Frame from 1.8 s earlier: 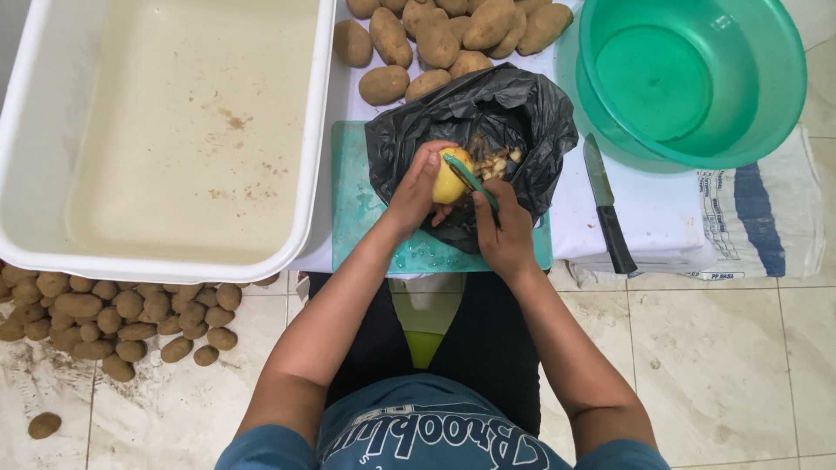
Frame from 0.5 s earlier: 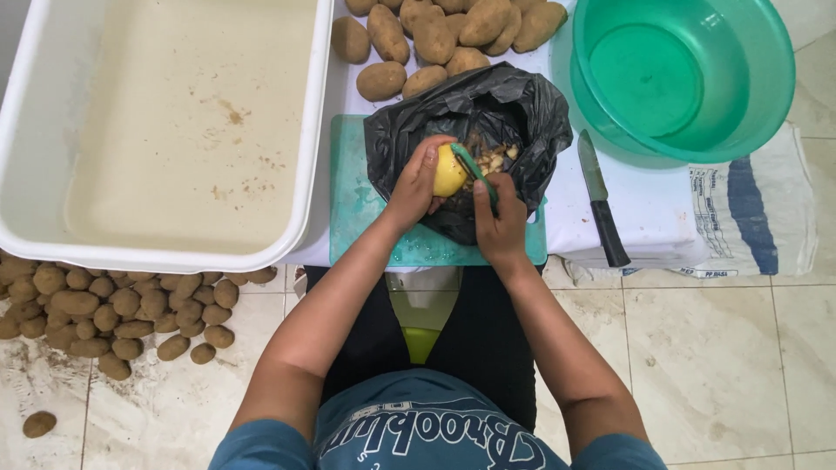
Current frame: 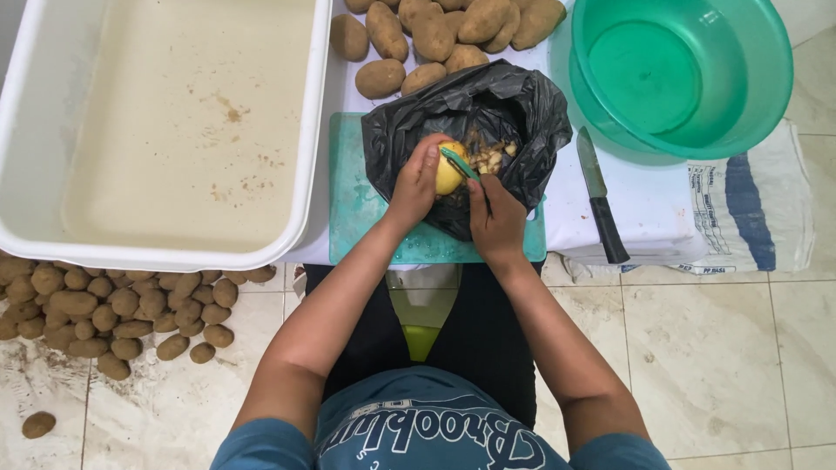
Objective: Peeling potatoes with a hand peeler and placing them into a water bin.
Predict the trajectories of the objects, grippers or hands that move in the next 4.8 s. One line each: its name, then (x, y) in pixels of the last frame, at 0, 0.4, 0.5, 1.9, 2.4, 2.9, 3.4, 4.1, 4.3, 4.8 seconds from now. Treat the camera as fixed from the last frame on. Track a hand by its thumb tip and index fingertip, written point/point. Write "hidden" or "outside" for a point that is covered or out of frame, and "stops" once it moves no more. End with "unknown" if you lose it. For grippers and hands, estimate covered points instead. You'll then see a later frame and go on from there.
peeled yellow potato: (449, 168) (453, 173) (449, 168) (461, 182) (448, 172) (452, 174) (454, 175) (457, 185) (456, 186) (445, 167)
green hand peeler: (468, 171) (473, 162) (464, 173) (486, 150) (467, 172) (475, 163) stops
left hand: (434, 145)/(451, 137) (434, 152)/(449, 140) (431, 149)/(448, 134) (452, 166)/(467, 152) (433, 149)/(452, 140) (439, 152)/(452, 141) (441, 153)/(455, 140) (452, 166)/(468, 157) (452, 168)/(468, 161) (425, 149)/(451, 138)
right hand: (475, 181)/(471, 193) (485, 173)/(477, 184) (472, 184)/(473, 195) (493, 170)/(486, 176) (479, 183)/(474, 192) (488, 178)/(479, 192) (489, 178)/(482, 192) (489, 179)/(483, 158) stops

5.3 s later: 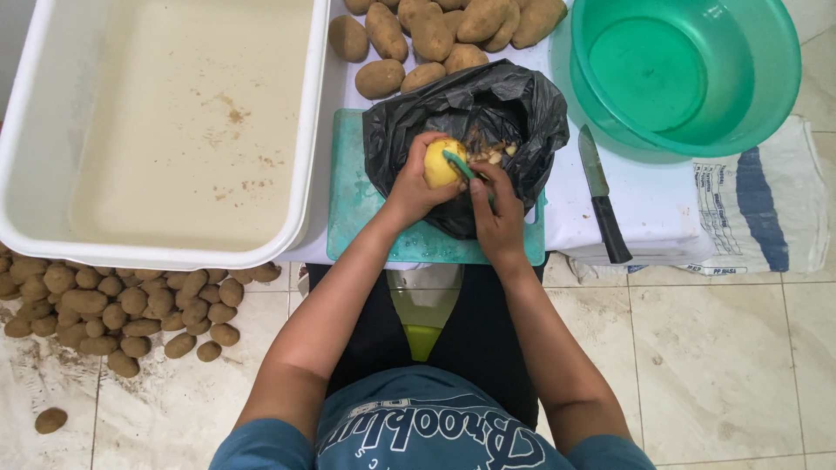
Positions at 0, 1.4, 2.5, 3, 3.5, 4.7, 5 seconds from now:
peeled yellow potato: (444, 163) (449, 179) (453, 188) (449, 173) stops
green hand peeler: (468, 172) (470, 169) (473, 163) (496, 165) (502, 148) (470, 168) (470, 164)
left hand: (465, 183)/(442, 132) (460, 205)/(461, 158) (463, 216)/(464, 172) (453, 200)/(450, 148) (453, 198)/(464, 147) (450, 186)/(460, 138) (454, 193)/(455, 144)
right hand: (480, 179)/(474, 160) (484, 182)/(479, 159) (485, 178)/(474, 163) (492, 180)/(500, 147) (489, 160)/(491, 144) (482, 179)/(476, 177) (484, 180)/(473, 158)

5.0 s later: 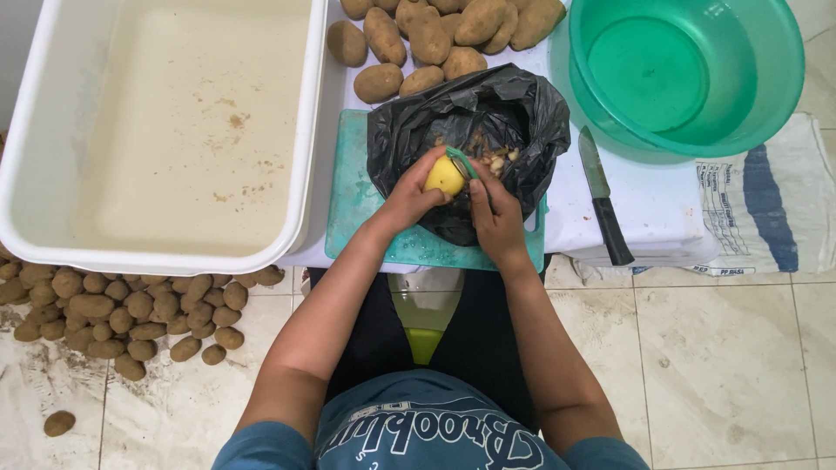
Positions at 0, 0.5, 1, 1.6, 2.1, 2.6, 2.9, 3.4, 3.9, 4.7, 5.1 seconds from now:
peeled yellow potato: (444, 176) (446, 178) (446, 167) (435, 159) (443, 180) (446, 183) (446, 181) (446, 179) (447, 180) (452, 191) (445, 181)
green hand peeler: (466, 167) (476, 154) (485, 162) (484, 155) (477, 169) (458, 178) (458, 184) (458, 184) (463, 182) (472, 172) (462, 186)
left hand: (452, 196)/(452, 147) (449, 202)/(457, 151) (459, 194)/(440, 146) (430, 162)/(424, 135) (461, 198)/(441, 159) (459, 194)/(451, 152) (460, 197)/(451, 154) (460, 198)/(448, 156) (458, 201)/(452, 159) (460, 211)/(458, 167) (459, 204)/(453, 160)
right hand: (481, 183)/(469, 161) (487, 175)/(477, 157) (470, 180)/(488, 154) (484, 176)/(492, 162) (461, 188)/(485, 157) (475, 187)/(467, 170) (468, 196)/(468, 188) (467, 196)/(465, 206) (470, 197)/(470, 191) (481, 190)/(475, 164) (472, 196)/(469, 160)

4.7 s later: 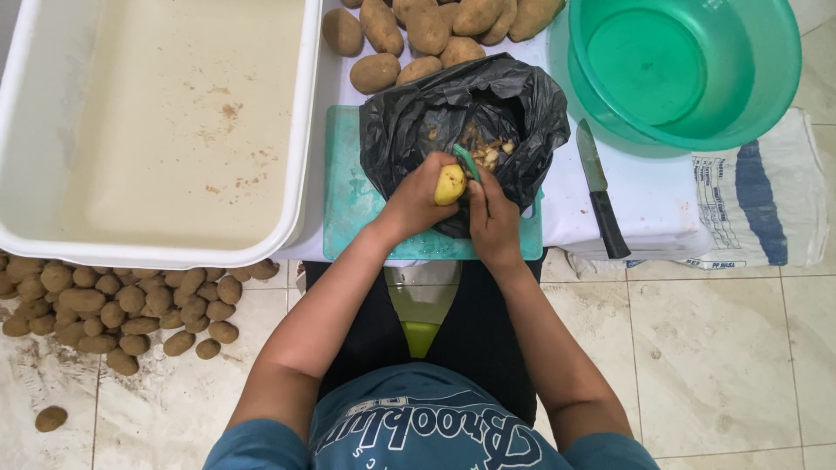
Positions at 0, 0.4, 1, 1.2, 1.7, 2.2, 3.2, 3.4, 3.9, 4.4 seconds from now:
green hand peeler: (470, 164) (460, 179) (464, 171) (452, 180) (457, 177) (459, 179) (494, 160) (459, 180) (455, 179) (462, 174)
left hand: (458, 204)/(456, 160) (456, 197)/(450, 153) (457, 203)/(450, 161) (457, 200)/(452, 158) (456, 204)/(457, 162) (456, 207)/(457, 165) (458, 202)/(455, 158) (455, 204)/(454, 157) (452, 210)/(457, 175) (455, 218)/(455, 182)
right hand: (479, 183)/(473, 157) (470, 189)/(468, 152) (483, 190)/(472, 159) (466, 196)/(457, 164) (469, 195)/(466, 164) (471, 193)/(466, 160) (509, 179)/(496, 152) (473, 194)/(470, 162) (466, 193)/(462, 160) (475, 190)/(471, 165)

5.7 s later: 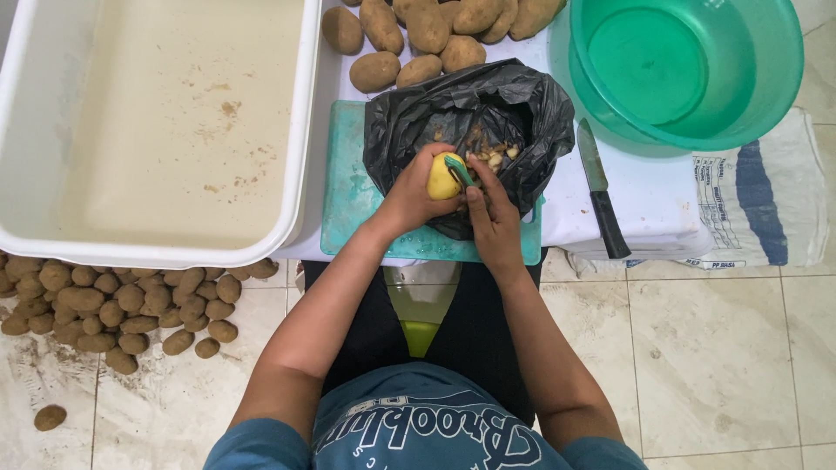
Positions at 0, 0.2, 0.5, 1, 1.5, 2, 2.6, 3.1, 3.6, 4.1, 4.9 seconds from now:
peeled yellow potato: (445, 176) (441, 173) (441, 172) (441, 176) (450, 188) (448, 185) (445, 188) (447, 191) (450, 195) (445, 178) (458, 195)
green hand peeler: (462, 175) (486, 155) (464, 165) (455, 172) (465, 163) (476, 157) (461, 170) (463, 168) (468, 161) (465, 171) (467, 161)
left hand: (465, 202)/(452, 146) (460, 197)/(445, 145) (460, 199)/(447, 145) (454, 200)/(451, 150) (460, 217)/(456, 168) (460, 212)/(458, 161) (452, 216)/(456, 163) (454, 222)/(452, 176) (456, 224)/(461, 177) (457, 201)/(440, 151) (470, 218)/(458, 169)
right hand: (477, 187)/(476, 155) (500, 176)/(495, 148) (486, 175)/(476, 146) (470, 179)/(459, 149) (480, 178)/(469, 155) (491, 174)/(473, 157) (474, 185)/(464, 158) (477, 182)/(468, 161) (482, 176)/(473, 156) stops

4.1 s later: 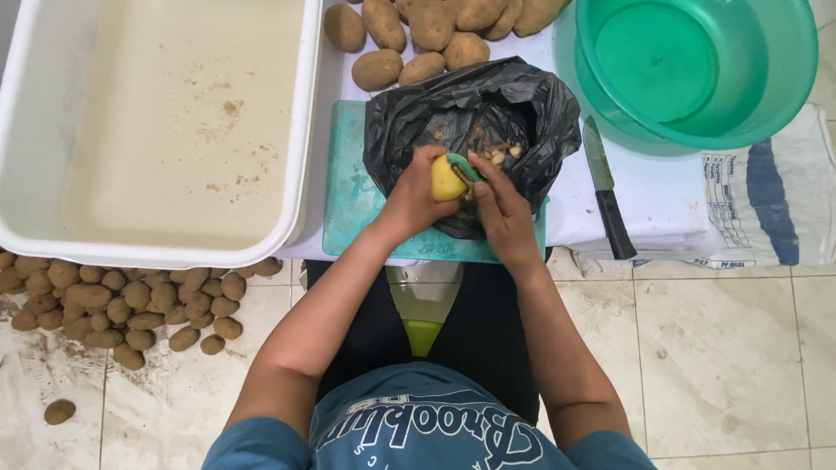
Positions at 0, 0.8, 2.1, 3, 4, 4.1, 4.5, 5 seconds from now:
peeled yellow potato: (448, 178) (462, 195) (456, 191) (451, 185) stops
green hand peeler: (468, 171) (470, 160) (498, 161) (468, 168) (467, 174) (462, 177) (468, 166) (461, 172)
left hand: (461, 201)/(443, 149) (473, 218)/(461, 168) (461, 192)/(453, 174) (457, 186)/(444, 172) (450, 176)/(446, 167) (449, 174)/(445, 165) (448, 178)/(445, 173) (442, 174)/(444, 169)
right hand: (486, 184)/(476, 156) (486, 182)/(479, 158) (496, 181)/(498, 155) (482, 185)/(475, 163) (483, 189)/(475, 160) stops

